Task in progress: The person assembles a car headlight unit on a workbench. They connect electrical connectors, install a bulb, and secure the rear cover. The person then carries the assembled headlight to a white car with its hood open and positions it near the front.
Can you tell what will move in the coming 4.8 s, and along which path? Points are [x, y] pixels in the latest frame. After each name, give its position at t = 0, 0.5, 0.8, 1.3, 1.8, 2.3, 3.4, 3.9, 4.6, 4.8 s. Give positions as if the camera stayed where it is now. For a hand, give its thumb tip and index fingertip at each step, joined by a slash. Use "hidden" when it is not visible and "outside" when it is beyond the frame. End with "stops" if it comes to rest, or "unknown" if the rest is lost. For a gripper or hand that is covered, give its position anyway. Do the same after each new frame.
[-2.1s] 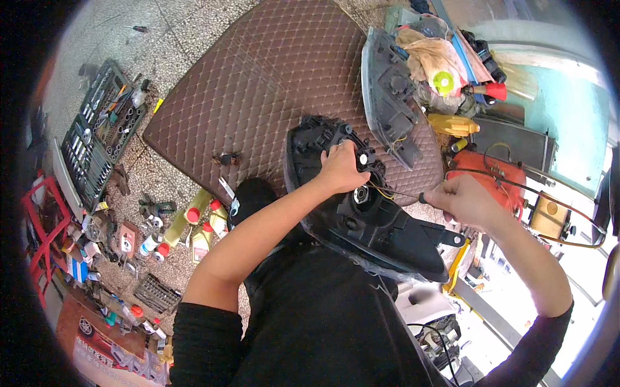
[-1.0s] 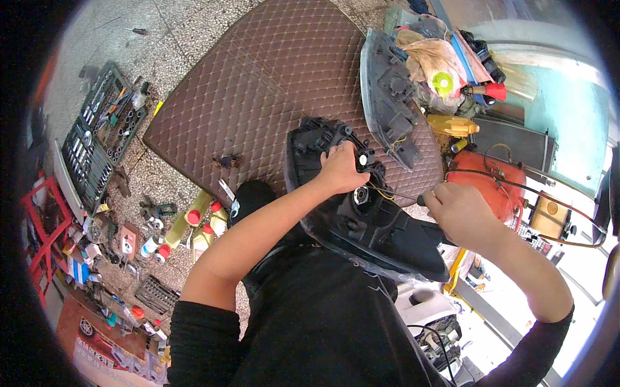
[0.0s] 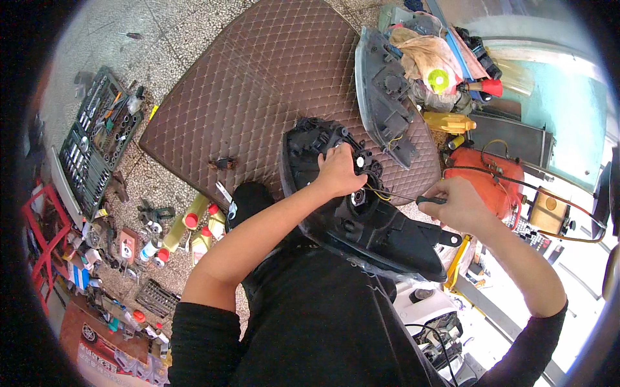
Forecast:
black headlight assembly with plastic film: [360, 216] [360, 217] [360, 217] [358, 211] [372, 227] [376, 224] [381, 224] [386, 224] [343, 229] [341, 227]
long screwdriver with black and orange handle: [418, 199] [419, 203] [419, 202] [441, 194] [460, 204] [459, 205] [463, 228] [468, 217] [427, 221] [403, 228]
left hand: [363, 178]/[347, 152] [364, 179]/[347, 154] [364, 180]/[347, 154] [356, 174]/[343, 150] [338, 199]/[337, 198] [327, 191]/[330, 192] [328, 197]/[335, 166] [323, 192]/[331, 158] [312, 182]/[319, 143] [317, 188]/[330, 148]
right hand: [423, 210]/[430, 209] [424, 214]/[429, 206] [424, 213]/[429, 210] [446, 206]/[448, 203] [459, 218]/[454, 205] [456, 217]/[453, 205] [464, 237]/[455, 223] [469, 227]/[458, 213] [435, 246]/[442, 215] [427, 254]/[417, 230]

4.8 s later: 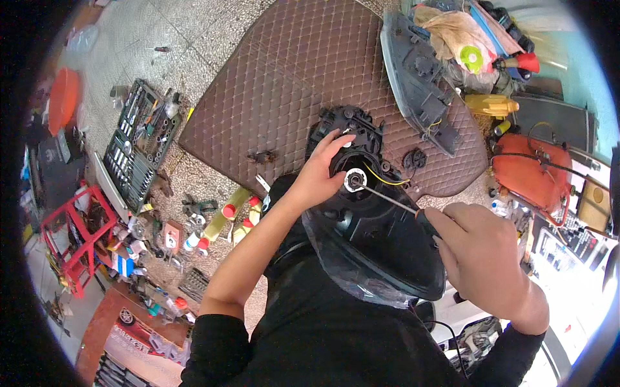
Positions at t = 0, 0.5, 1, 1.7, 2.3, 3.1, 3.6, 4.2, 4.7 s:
long screwdriver with black and orange handle: [419, 214] [398, 199] [397, 199] [379, 195] [395, 206] [410, 210] [411, 206] [405, 202] [404, 206]
right hand: [449, 246]/[435, 217] [430, 223]/[415, 203] [426, 221]/[415, 204] [409, 218]/[405, 206] [425, 229]/[418, 214] [439, 231]/[428, 215] [433, 230]/[429, 213] [430, 230]/[421, 208] [431, 228]/[425, 217]

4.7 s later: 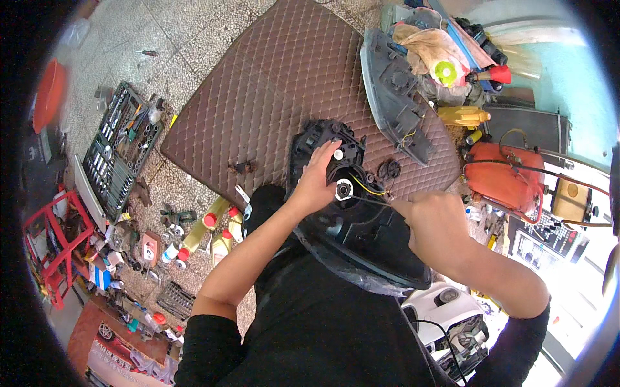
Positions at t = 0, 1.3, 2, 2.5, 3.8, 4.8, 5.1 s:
black headlight assembly with plastic film: [351, 217] hidden [354, 215] [353, 216] [308, 196] [304, 210] [325, 218]
long screwdriver with black and orange handle: [387, 204] [391, 195] [378, 187] [381, 185] hidden [352, 197] [352, 197]
LED bulb with cable and driver box: hidden hidden hidden hidden [344, 216] [343, 216] [374, 222]
right hand: [414, 222]/[408, 213] [416, 209]/[409, 195] [411, 214]/[395, 192] [408, 206]/[397, 189] [330, 226]/[334, 227] [352, 224]/[349, 230] [376, 225]/[375, 225]

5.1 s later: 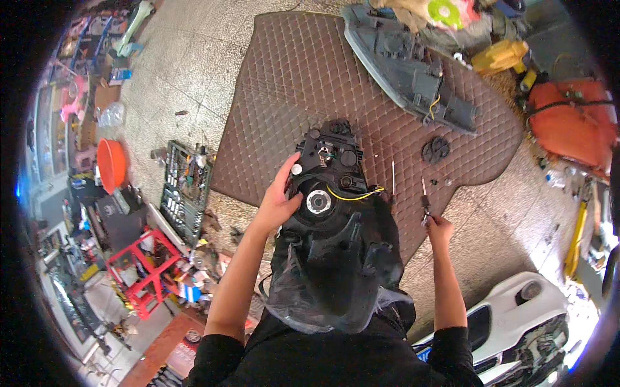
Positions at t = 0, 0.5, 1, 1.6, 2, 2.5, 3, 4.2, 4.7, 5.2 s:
black headlight assembly with plastic film: [331, 227] [328, 229] [333, 225] [303, 241] stops
LED bulb with cable and driver box: [427, 215] [462, 153] [458, 152] [337, 158] [288, 161] [281, 168] [282, 173] [295, 176] stops
left hand: [299, 198]/[298, 155] [324, 180]/[329, 156] [375, 173]/[391, 165] [275, 174]/[290, 150] [258, 167]/[276, 140] [241, 169]/[273, 143] [250, 179]/[266, 147] [247, 183]/[270, 154] [248, 176]/[273, 153] [250, 173]/[276, 154]
right hand: [429, 218]/[429, 219] [478, 163]/[477, 158] [509, 134]/[488, 123] [337, 141]/[324, 119] [285, 163]/[280, 146] [283, 178]/[274, 160] [279, 184]/[277, 164] [296, 183]/[293, 167] stops

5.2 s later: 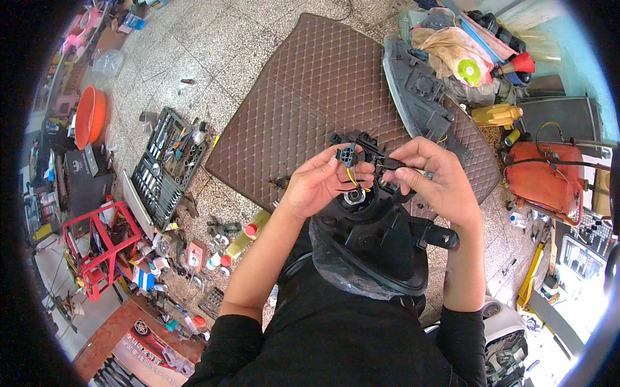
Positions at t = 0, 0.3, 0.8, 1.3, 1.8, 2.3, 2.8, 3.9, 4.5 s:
LED bulb with cable and driver box: [399, 167] [399, 166] [396, 167] [397, 168] [389, 180] [388, 182] [388, 184] [383, 180] [384, 163]
left hand: [332, 155]/[356, 146] [333, 155]/[357, 145] [339, 158]/[357, 144] [343, 165]/[356, 147] [355, 184]/[354, 160] [360, 193]/[360, 166] [361, 198]/[359, 174] [350, 184]/[350, 162] [355, 165]/[353, 146]
right hand: [399, 172]/[394, 161] [399, 171]/[394, 160] [397, 173]/[393, 160] [399, 176]/[398, 163] [390, 184]/[388, 175] [390, 187]/[386, 179] [390, 190]/[385, 180] [384, 199]/[375, 169] [366, 186]/[362, 156]

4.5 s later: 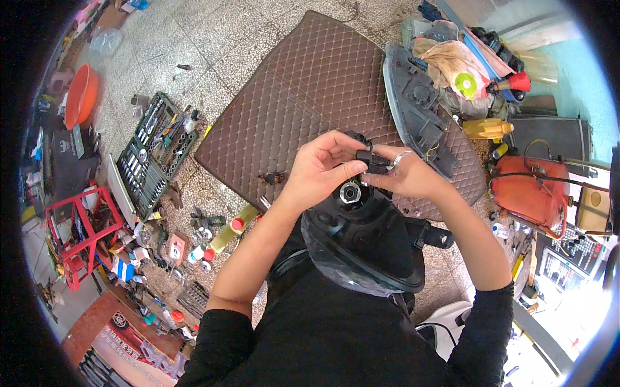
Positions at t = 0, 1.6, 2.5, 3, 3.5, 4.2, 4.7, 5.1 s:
LED bulb with cable and driver box: [386, 164] [364, 184] [364, 185] [363, 174] [359, 179] [359, 176] [359, 176] [364, 177]
left hand: [359, 165]/[359, 146] [351, 171]/[346, 169] [367, 171]/[359, 167] [366, 180]/[360, 170] [359, 192]/[362, 172] [354, 181]/[360, 169] [357, 184]/[362, 171] [358, 189]/[363, 175]
right hand: [366, 186]/[362, 156] [386, 187]/[370, 172] [382, 181]/[380, 179] [382, 179]/[376, 167] [376, 183]/[372, 173] [375, 176]/[371, 168] [376, 177]/[372, 169] [380, 180]/[375, 172]

